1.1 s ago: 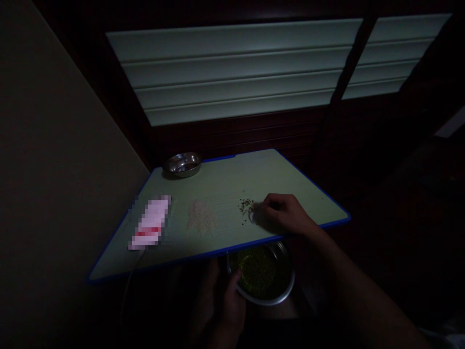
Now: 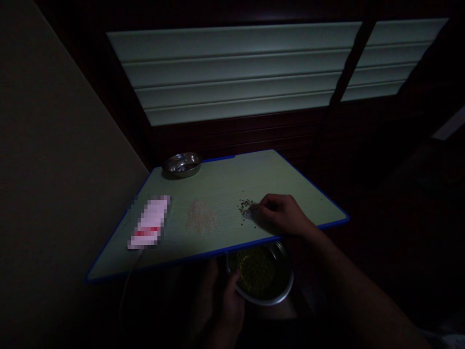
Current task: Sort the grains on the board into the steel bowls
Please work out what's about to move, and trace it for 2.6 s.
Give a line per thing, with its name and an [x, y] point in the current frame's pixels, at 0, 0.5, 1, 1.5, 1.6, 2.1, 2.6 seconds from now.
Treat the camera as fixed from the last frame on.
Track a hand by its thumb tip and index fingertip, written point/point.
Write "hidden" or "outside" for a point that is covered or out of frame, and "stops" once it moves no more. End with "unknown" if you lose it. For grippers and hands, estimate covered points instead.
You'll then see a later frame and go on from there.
small clear plastic spoon: [251, 210] [248, 212] [248, 211] [244, 215] [242, 219] [241, 229] [257, 203]
right hand: [259, 208]/[259, 212] [257, 212]/[258, 216] [257, 210]/[257, 214] [253, 213]/[250, 213] [251, 215]/[249, 216] [251, 228]/[252, 230] [267, 202]/[266, 206]

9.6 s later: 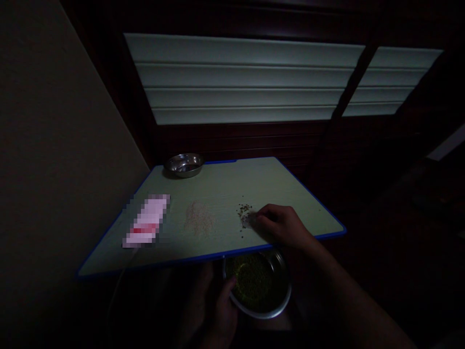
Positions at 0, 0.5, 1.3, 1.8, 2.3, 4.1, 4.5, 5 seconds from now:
small clear plastic spoon: [247, 219] [249, 219] [248, 221] [247, 222] [246, 220] [256, 210] [254, 212] [252, 215]
right hand: [259, 217]/[257, 220] [260, 218]/[259, 222] [259, 221]/[259, 226] [257, 222]/[257, 226] [255, 219]/[255, 223] [265, 211]/[265, 214] [264, 210]/[262, 215] [263, 215]/[263, 220]

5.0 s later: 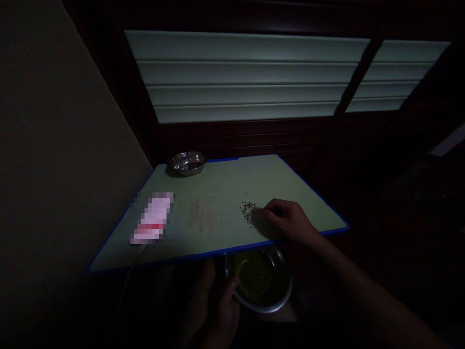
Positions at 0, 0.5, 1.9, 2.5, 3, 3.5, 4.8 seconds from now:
small clear plastic spoon: [256, 212] [257, 215] [254, 226] [250, 228] [254, 218] [253, 214] [249, 220]
left hand: [233, 276]/[215, 253] [235, 275]/[214, 251] [231, 272]/[216, 251] [234, 272]/[233, 256] stops
right hand: [266, 212]/[267, 218] [268, 215]/[269, 220] [264, 225]/[267, 229] [262, 226]/[267, 230] [264, 217]/[265, 221] [265, 213]/[264, 218] [261, 217]/[260, 219]

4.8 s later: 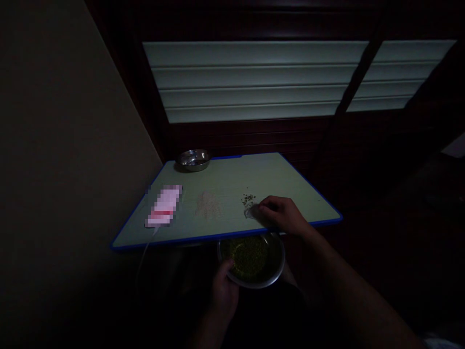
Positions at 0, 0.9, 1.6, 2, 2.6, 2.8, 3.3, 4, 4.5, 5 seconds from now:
small clear plastic spoon: [249, 210] [236, 221] [256, 202] [258, 203] [251, 205] [254, 204] [260, 206] [257, 209] stops
right hand: [260, 208]/[259, 210] [247, 218]/[243, 219] [268, 202]/[266, 203] [268, 204]/[268, 206] [260, 204]/[260, 206] [263, 203]/[265, 206] [268, 205]/[270, 209] [266, 207]/[268, 211] stops

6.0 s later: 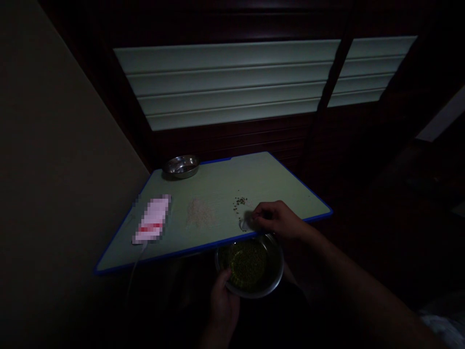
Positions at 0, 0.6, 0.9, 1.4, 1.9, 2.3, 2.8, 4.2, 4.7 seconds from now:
small clear plastic spoon: [244, 221] [245, 217] [248, 209] [246, 212] [243, 214] [239, 220] [237, 226] [238, 211] [222, 206]
right hand: [254, 220]/[254, 222] [255, 216]/[255, 218] [256, 209]/[257, 212] [256, 210]/[256, 213] [254, 212]/[253, 215] [247, 217]/[247, 219] [247, 225]/[249, 227] [244, 214]/[248, 218] [228, 208]/[231, 213]

